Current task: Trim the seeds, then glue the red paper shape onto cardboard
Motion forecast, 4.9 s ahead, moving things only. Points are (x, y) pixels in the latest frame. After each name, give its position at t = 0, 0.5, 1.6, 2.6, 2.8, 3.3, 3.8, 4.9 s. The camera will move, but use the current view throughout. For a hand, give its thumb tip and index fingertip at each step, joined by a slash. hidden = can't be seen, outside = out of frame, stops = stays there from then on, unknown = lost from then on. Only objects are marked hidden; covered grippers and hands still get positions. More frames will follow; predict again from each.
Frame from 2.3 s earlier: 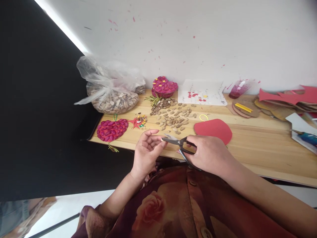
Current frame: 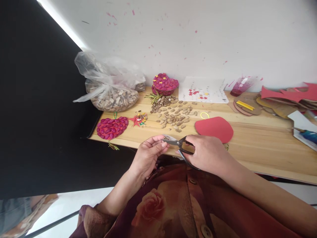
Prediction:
black-handled scissors: (179, 143) (179, 144) (179, 144) (178, 145) (178, 146) (179, 145) (178, 147) (187, 141)
left hand: (167, 144)/(163, 137) (167, 146)/(164, 139) (165, 143)/(161, 133) (164, 143)/(160, 135) (163, 143)/(160, 136) (163, 143)/(160, 135) (164, 144)/(161, 135) (161, 142)/(159, 139)
right hand: (181, 149)/(191, 149) (183, 149)/(191, 150) (179, 149)/(191, 149) (176, 152)/(191, 153) (176, 152)/(191, 153) (177, 153)/(193, 153) (176, 154)/(192, 155) (185, 147)/(197, 149)

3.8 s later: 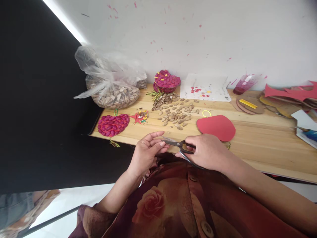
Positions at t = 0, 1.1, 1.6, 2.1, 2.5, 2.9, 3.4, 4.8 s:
black-handled scissors: (180, 145) (189, 139) (195, 141) (194, 142) (194, 141) (194, 142) (192, 137) (189, 134)
small brown seed: (164, 141) (162, 138) (161, 138) (160, 139) (163, 138) (166, 138) (171, 137) (172, 133)
left hand: (166, 142)/(163, 133) (162, 140)/(160, 136) (156, 143)/(164, 138) (153, 142)/(158, 138) (159, 140)/(162, 139) (158, 139)/(160, 139) (172, 138)/(170, 137) (170, 137)/(167, 134)
right hand: (178, 152)/(194, 153) (186, 144)/(199, 147) (192, 148)/(206, 152) (192, 148)/(205, 151) (192, 148)/(206, 151) (191, 148)/(205, 152) (183, 145)/(191, 145) (181, 145)/(192, 146)

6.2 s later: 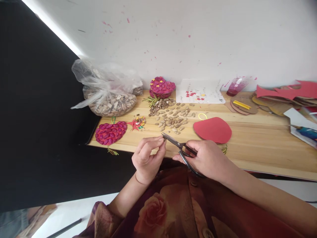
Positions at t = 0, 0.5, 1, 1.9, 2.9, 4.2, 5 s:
small brown seed: (164, 139) (162, 140) (163, 141) (163, 144) (164, 147) (163, 149) (159, 145)
left hand: (162, 143)/(163, 143) (162, 145)/(159, 142) (164, 145)/(158, 143) (162, 147)/(155, 140) (165, 150)/(159, 139) (164, 150)/(159, 139) (158, 147)/(155, 142)
right hand: (177, 156)/(193, 158) (178, 155)/(194, 155) (177, 157)/(192, 157) (179, 157)/(195, 157) (180, 159)/(195, 156) (179, 157)/(196, 157) (183, 154)/(199, 155)

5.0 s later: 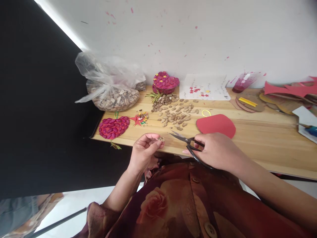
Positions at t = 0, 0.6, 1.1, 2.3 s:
black-handled scissors: (188, 141) (183, 145) (183, 145) (189, 141)
left hand: (161, 142)/(157, 137) (168, 144)/(161, 136) (168, 145)/(160, 136) (162, 144)/(156, 137)
right hand: (186, 150)/(201, 151) (181, 154)/(197, 154) (182, 153)/(198, 153) (186, 150)/(201, 149)

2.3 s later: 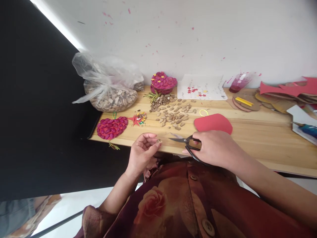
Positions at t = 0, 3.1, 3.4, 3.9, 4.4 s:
black-handled scissors: (187, 141) (244, 117) (239, 119) (236, 121) (236, 122)
small brown seed: (159, 141) (157, 127) stops
left hand: (160, 145)/(155, 137) (147, 129)/(156, 126) (152, 131)/(160, 127) (158, 127)/(158, 127) (157, 126)/(157, 128)
right hand: (184, 150)/(199, 148) (235, 123)/(240, 127) (232, 125)/(237, 127) (230, 126)/(237, 128) (229, 128)/(237, 128)

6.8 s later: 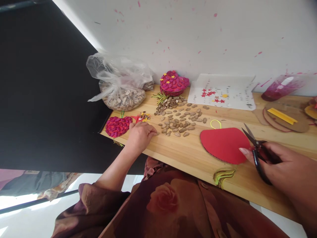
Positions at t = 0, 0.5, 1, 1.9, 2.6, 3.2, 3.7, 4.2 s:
black-handled scissors: (257, 145) (254, 144) (254, 144) (255, 145) (256, 145) (241, 149) (185, 151) (179, 152)
small brown seed: (157, 134) (158, 134) (158, 134) (158, 134) (157, 133) (168, 139) (169, 156) (164, 159)
left hand: (155, 132)/(155, 135) (155, 132)/(156, 135) (155, 131)/(155, 134) (155, 132)/(156, 134) (154, 132)/(155, 134) (168, 142)/(166, 141) (168, 158)/(169, 155) (163, 162)/(165, 157)
right hand: (247, 151)/(258, 154) (247, 150)/(258, 153) (246, 153)/(258, 153) (245, 151)/(259, 155) (247, 152)/(261, 156) (234, 153)/(246, 152) (189, 155)/(194, 152) (183, 155)/(190, 154)

